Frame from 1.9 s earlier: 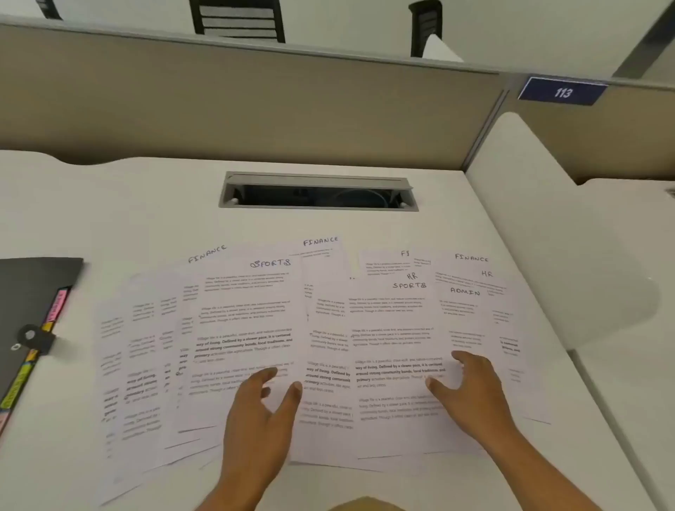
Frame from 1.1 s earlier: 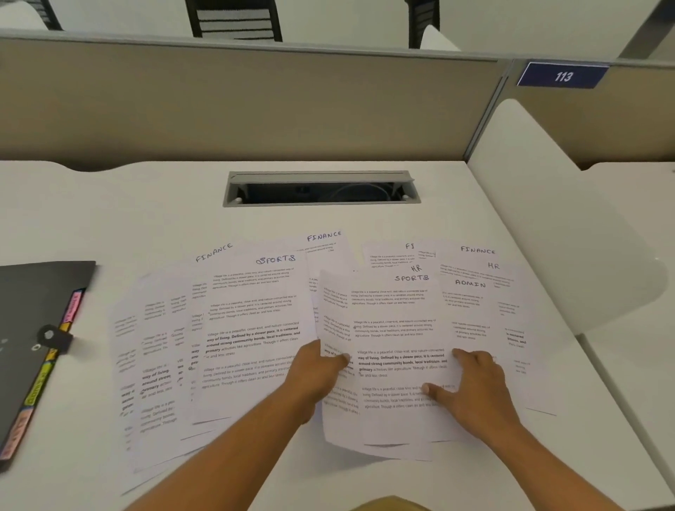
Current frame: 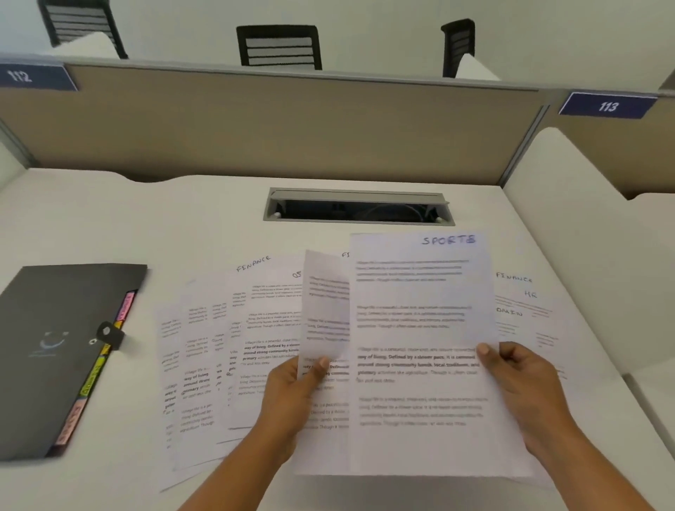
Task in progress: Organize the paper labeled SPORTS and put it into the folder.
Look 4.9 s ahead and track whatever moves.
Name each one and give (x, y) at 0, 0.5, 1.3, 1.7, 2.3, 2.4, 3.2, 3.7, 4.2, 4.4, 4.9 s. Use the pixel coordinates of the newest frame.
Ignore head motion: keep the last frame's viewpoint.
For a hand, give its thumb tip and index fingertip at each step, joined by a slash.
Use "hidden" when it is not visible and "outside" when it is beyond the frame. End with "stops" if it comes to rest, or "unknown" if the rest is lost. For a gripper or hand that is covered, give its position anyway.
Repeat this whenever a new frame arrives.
white sheets labeled SPORTS: (420, 353) (398, 362) (420, 357) (411, 339) (387, 352) (390, 354) (392, 332) (389, 352) (402, 349) (397, 340) (377, 326)
white sheet labeled SPORTS: (268, 348) (268, 348) (288, 343) (293, 327) (309, 321) (313, 322) (314, 291) (364, 239) (384, 234) (378, 228) (358, 220)
white sheet labeled SPORTS: hidden hidden hidden hidden (199, 339) (199, 339) (199, 339) (199, 339) (199, 339) (199, 339) (217, 315)
left hand: (332, 358)/(336, 365) (307, 349)/(326, 361) (279, 359)/(236, 352) (267, 341)/(269, 335) (287, 334)/(300, 334) (288, 336)/(298, 334) (309, 346)/(322, 340) (292, 327)/(305, 332) (240, 312)/(196, 285) (242, 318)/(196, 282) (242, 320)/(221, 289)
right hand: (477, 346)/(479, 359) (428, 359)/(425, 348) (451, 367)/(454, 360) (444, 344)/(442, 337) (408, 352)/(411, 343) (413, 354)/(416, 346) (419, 331)/(419, 311) (416, 346)/(411, 339) (424, 344)/(420, 341) (418, 337)/(415, 333) (398, 320)/(394, 312)

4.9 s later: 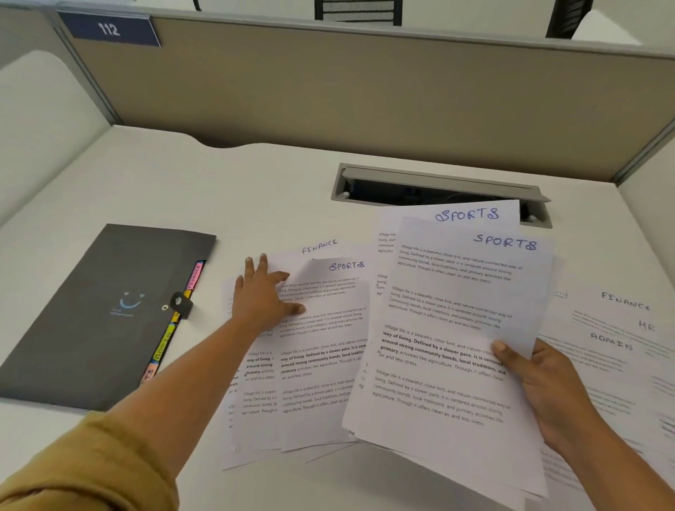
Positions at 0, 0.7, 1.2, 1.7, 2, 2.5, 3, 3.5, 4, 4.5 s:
white sheets labeled SPORTS: (456, 339) (458, 337) (452, 313) (442, 349) (459, 295) (460, 326) (449, 339) (447, 338) (460, 344) (478, 332)
white sheet labeled SPORTS: (451, 216) (449, 184) (446, 135) (421, 175) (486, 140) (495, 239) hidden hidden hidden hidden
white sheet labeled SPORTS: (327, 348) hidden (368, 414) hidden hidden hidden hidden hidden hidden hidden
left hand: (305, 307)/(285, 270) (321, 246)/(329, 247) (351, 234)/(361, 234) (376, 292)/(383, 273) (421, 263)/(426, 242) (425, 279)/(412, 238) (409, 288)/(394, 251) (421, 330)/(411, 289) (426, 319)/(424, 284) (427, 299)/(452, 286)
right hand: (490, 342)/(485, 331) (509, 337)/(491, 314) (512, 312)/(495, 295) (495, 346)/(481, 314) (493, 302)/(497, 272) (514, 310)/(514, 276) (521, 303)/(519, 273) (512, 319)/(506, 287) (506, 333)/(505, 297) (529, 325)/(534, 292)

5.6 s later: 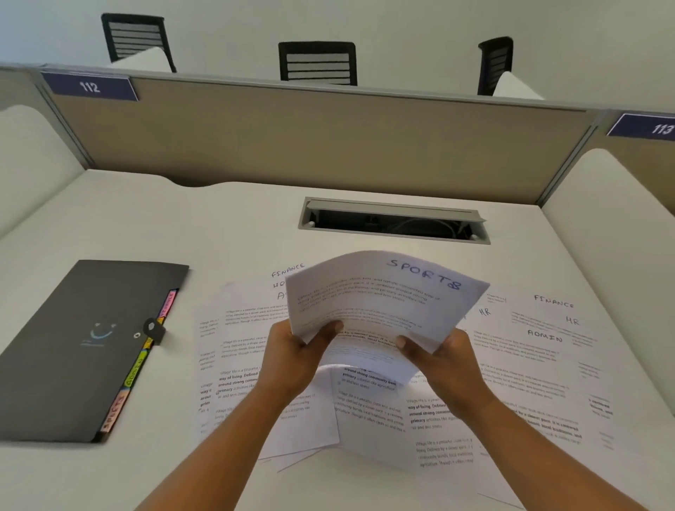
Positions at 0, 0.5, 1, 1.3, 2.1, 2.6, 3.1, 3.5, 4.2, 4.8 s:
white sheets labeled SPORTS: (378, 316) (337, 335) (293, 365) (290, 379) (299, 371) (303, 387) (316, 381) (303, 371) (228, 320) (184, 322)
dark gray smiley folder with colored tabs: (84, 342) (84, 342) (84, 342) (77, 346) (149, 345) (154, 340) (144, 343) (139, 341) (135, 335) (135, 337)
left hand: (339, 322)/(337, 307) (306, 338)/(304, 321) (194, 342)/(202, 343) (132, 335)/(124, 328) (184, 348)/(179, 337) (187, 409)/(146, 380) (125, 431)/(144, 371) (106, 397)/(122, 384) (132, 401)/(135, 369) (124, 407)/(136, 384)
right hand: (398, 339)/(397, 314) (390, 345)/(378, 343) (332, 364)/(327, 365) (327, 379)/(323, 378) (337, 378)/(334, 377) (339, 391)/(336, 389) (353, 382)/(348, 382) (339, 369)/(334, 369) (275, 298)/(264, 302) (213, 297)/(204, 296)

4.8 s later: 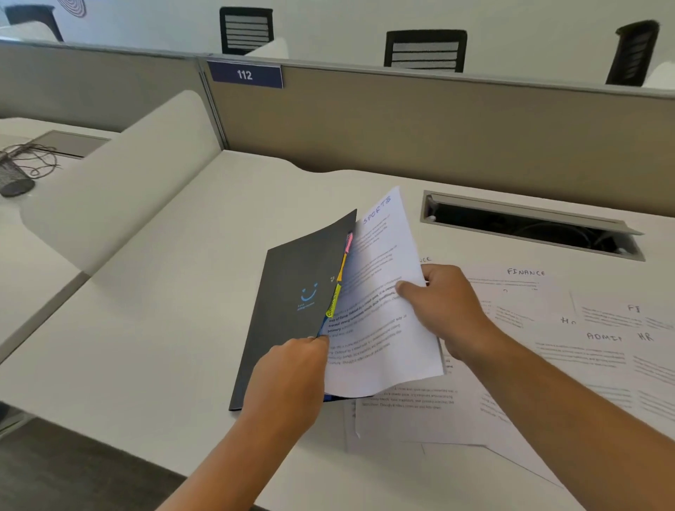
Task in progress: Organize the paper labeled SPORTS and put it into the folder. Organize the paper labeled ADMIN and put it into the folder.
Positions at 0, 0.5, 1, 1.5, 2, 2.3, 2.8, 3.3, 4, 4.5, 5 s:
white sheets labeled SPORTS: (374, 300) (361, 297) (353, 297) (350, 296) (350, 292) (352, 291) (337, 309) hidden hidden hidden hidden
dark gray smiley folder with colored tabs: (298, 306) (294, 299) (303, 301) (311, 300) (310, 293) (315, 292) (296, 291) (281, 296) stops
white sheet labeled ADMIN: (422, 395) (422, 395) (422, 395) (422, 395) (422, 395) (422, 395) (422, 395) (422, 395) (422, 395) (422, 395) (504, 352)
left hand: (317, 368)/(324, 349) (317, 350)/(326, 321) (336, 352)/(337, 316) (347, 345)/(347, 309) (344, 342)/(343, 308) (343, 338)/(345, 310) (318, 347)/(326, 306) (335, 351)/(306, 299) (406, 375)/(374, 329) (407, 377)/(358, 348) (427, 388)/(380, 347)
right hand: (399, 280)/(394, 278) (375, 283)/(372, 275) (350, 310)/(352, 283) (334, 308)/(339, 289) (336, 313)/(347, 288) (339, 311)/(338, 289) (353, 322)/(350, 297) (430, 372)/(429, 353) (500, 409)/(498, 377) (492, 386)/(491, 370) (478, 370)/(487, 373)

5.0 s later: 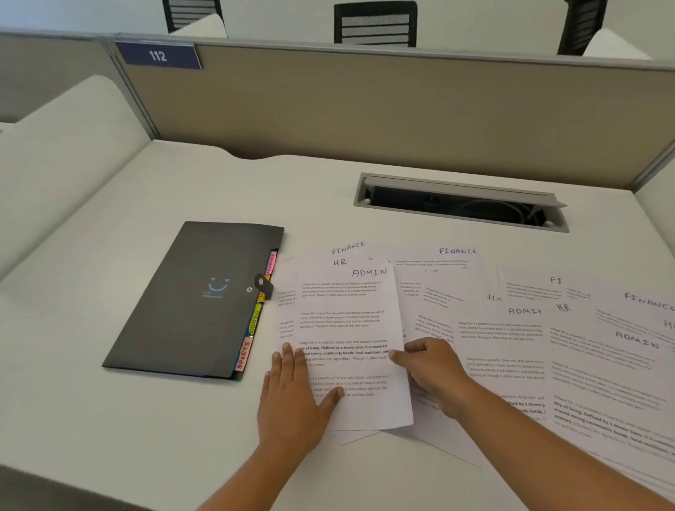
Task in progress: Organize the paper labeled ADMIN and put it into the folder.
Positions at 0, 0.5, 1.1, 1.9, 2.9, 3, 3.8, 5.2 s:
white sheet labeled ADMIN: (350, 343) (366, 343) (431, 346) (411, 332) (412, 355) (418, 357) (347, 331) (382, 341)
white sheet labeled ADMIN: hidden (295, 354) (325, 352) (315, 346) (341, 347) (345, 347) (297, 254) (342, 265)
white sheet labeled ADMIN: (506, 374) (506, 374) (506, 374) (506, 374) (506, 374) (506, 374) (506, 374) (462, 433)
white sheet labeled ADMIN: (617, 416) (617, 416) (617, 416) (617, 416) (617, 416) (617, 416) (617, 416) (530, 393)
left hand: (337, 377)/(294, 339) (261, 352)/(236, 324) (326, 335)/(282, 302) (325, 335)/(287, 303) (359, 303)/(376, 314) (347, 296)/(376, 307) (315, 312)/(320, 305) (363, 323)/(365, 320)
right hand: (389, 354)/(401, 356) (415, 355)/(411, 361) (479, 377)/(473, 372) (465, 359)/(458, 355) (453, 340)/(446, 331) (457, 336)/(450, 328) (502, 379)/(525, 355) (552, 391)/(571, 383)

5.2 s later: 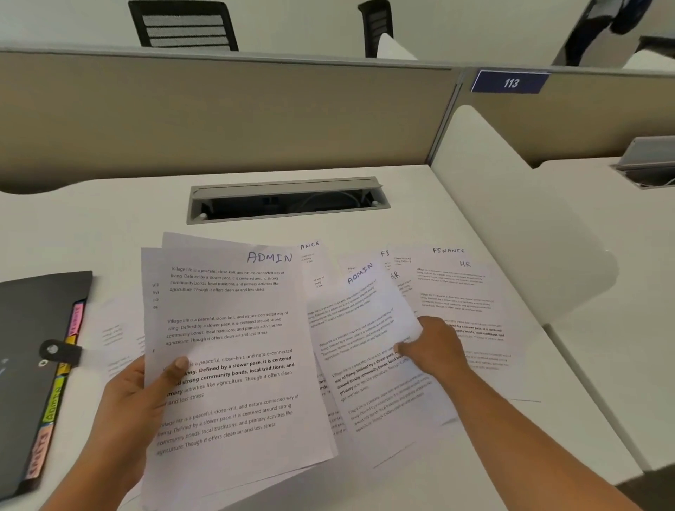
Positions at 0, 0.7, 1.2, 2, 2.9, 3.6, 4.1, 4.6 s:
white sheet labeled ADMIN: (232, 363) (227, 369) (222, 366) (184, 366) (185, 306) (164, 276) hidden hidden
white sheet labeled ADMIN: (153, 300) (147, 302) (137, 298) (99, 295) (157, 280) (138, 268) hidden hidden
white sheet labeled ADMIN: (337, 416) (330, 420) (329, 419) (353, 371) (267, 446) (256, 457) (257, 452) hidden
white sheet labeled ADMIN: (374, 358) (361, 358) (359, 355) (339, 250) (265, 286) (254, 281) (251, 306) (238, 307)
left hand: (188, 357)/(194, 352) (180, 364)/(185, 356) (170, 358)/(175, 353) (130, 359)/(137, 354) (188, 331)/(208, 325) (176, 314)/(203, 314) (210, 315)/(220, 296) (233, 289)/(229, 265)
right hand: (392, 349)/(405, 336) (381, 338)/(404, 309) (383, 345)/(394, 329) (389, 238)/(384, 236) (325, 269)/(321, 265) (317, 262)/(313, 260) (304, 293)/(300, 278) (292, 293)/(292, 263)

